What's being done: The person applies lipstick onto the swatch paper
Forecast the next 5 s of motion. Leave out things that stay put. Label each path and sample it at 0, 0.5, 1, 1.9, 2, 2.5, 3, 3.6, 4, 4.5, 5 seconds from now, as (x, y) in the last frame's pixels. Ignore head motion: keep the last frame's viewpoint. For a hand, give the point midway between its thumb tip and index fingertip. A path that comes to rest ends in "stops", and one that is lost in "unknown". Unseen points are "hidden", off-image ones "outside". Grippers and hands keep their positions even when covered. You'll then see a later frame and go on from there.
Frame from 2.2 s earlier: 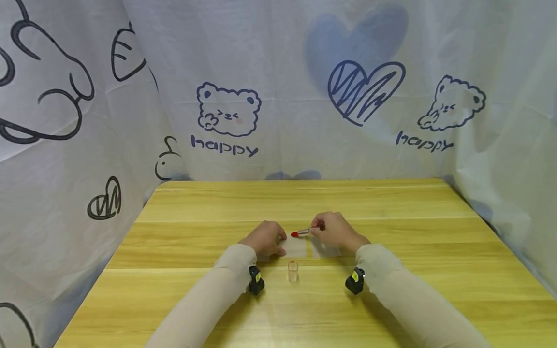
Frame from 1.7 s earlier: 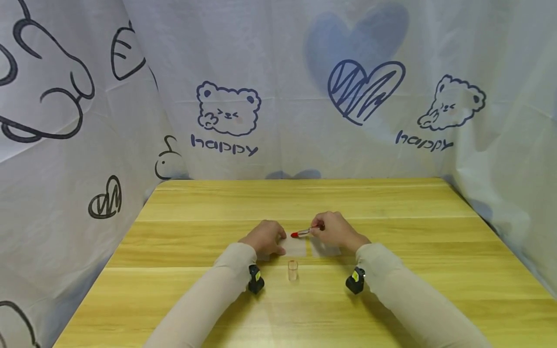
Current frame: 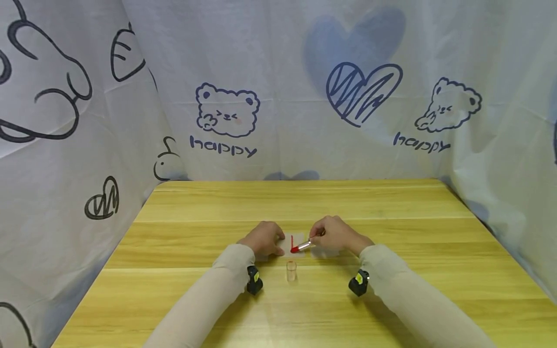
red lipstick tube: (304, 245) (304, 247) (305, 247) (314, 238) (316, 237) (326, 232) (331, 229) (331, 230) stops
left hand: (283, 242) (283, 242) (283, 242) (287, 239) (289, 238) (302, 236) (311, 238) stops
right hand: (308, 238) (307, 239) (307, 239) (317, 233) (319, 232) (328, 227) (333, 224) stops

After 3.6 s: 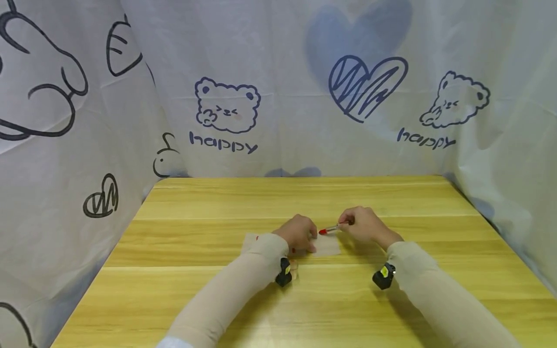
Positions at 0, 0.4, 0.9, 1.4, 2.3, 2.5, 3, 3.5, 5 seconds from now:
red lipstick tube: (333, 228) (333, 228) (333, 229) (334, 232) (336, 240) (336, 243) (338, 245) (337, 245) (321, 220)
left hand: (313, 241) (314, 240) (314, 239) (314, 240) (314, 240) (313, 240) (314, 240) (314, 240) (293, 218)
right hand: (334, 223) (334, 224) (334, 224) (335, 227) (337, 232) (338, 234) (338, 236) (338, 235) (325, 219)

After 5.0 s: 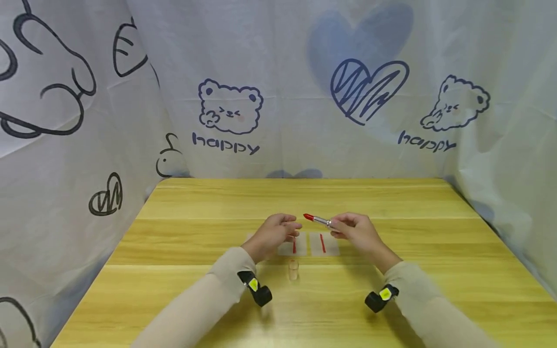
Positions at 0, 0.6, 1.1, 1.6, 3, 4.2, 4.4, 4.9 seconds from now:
red lipstick tube: (322, 220) (300, 224) (295, 223) (294, 224) (302, 225) (316, 229) stops
left hand: (294, 218) (297, 218) (294, 215) (288, 215) (287, 216) (293, 263) (292, 265) (288, 263)
right hand: (326, 220) (304, 221) (298, 221) (296, 221) (298, 224) (314, 230) stops

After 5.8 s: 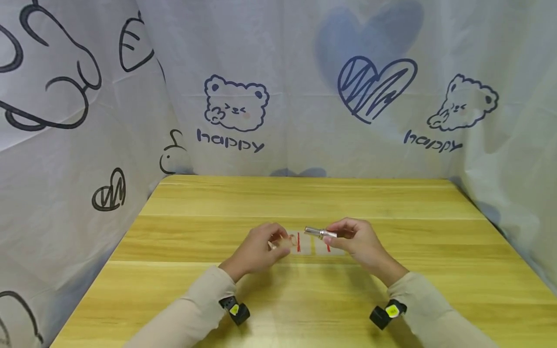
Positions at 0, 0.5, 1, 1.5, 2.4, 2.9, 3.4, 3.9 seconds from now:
red lipstick tube: (322, 233) (317, 236) (309, 239) (308, 239) (310, 243) (321, 240) (346, 230) hidden
clear lipstick cap: (283, 243) (285, 237) (292, 239) (296, 239) (298, 242) (312, 233) (346, 219) hidden
left hand: (287, 240) (289, 235) (297, 238) (298, 239) (302, 242) (299, 231) (268, 231) unknown
right hand: (320, 232) (316, 234) (309, 234) (308, 234) (311, 239) (317, 236) (337, 230) unknown

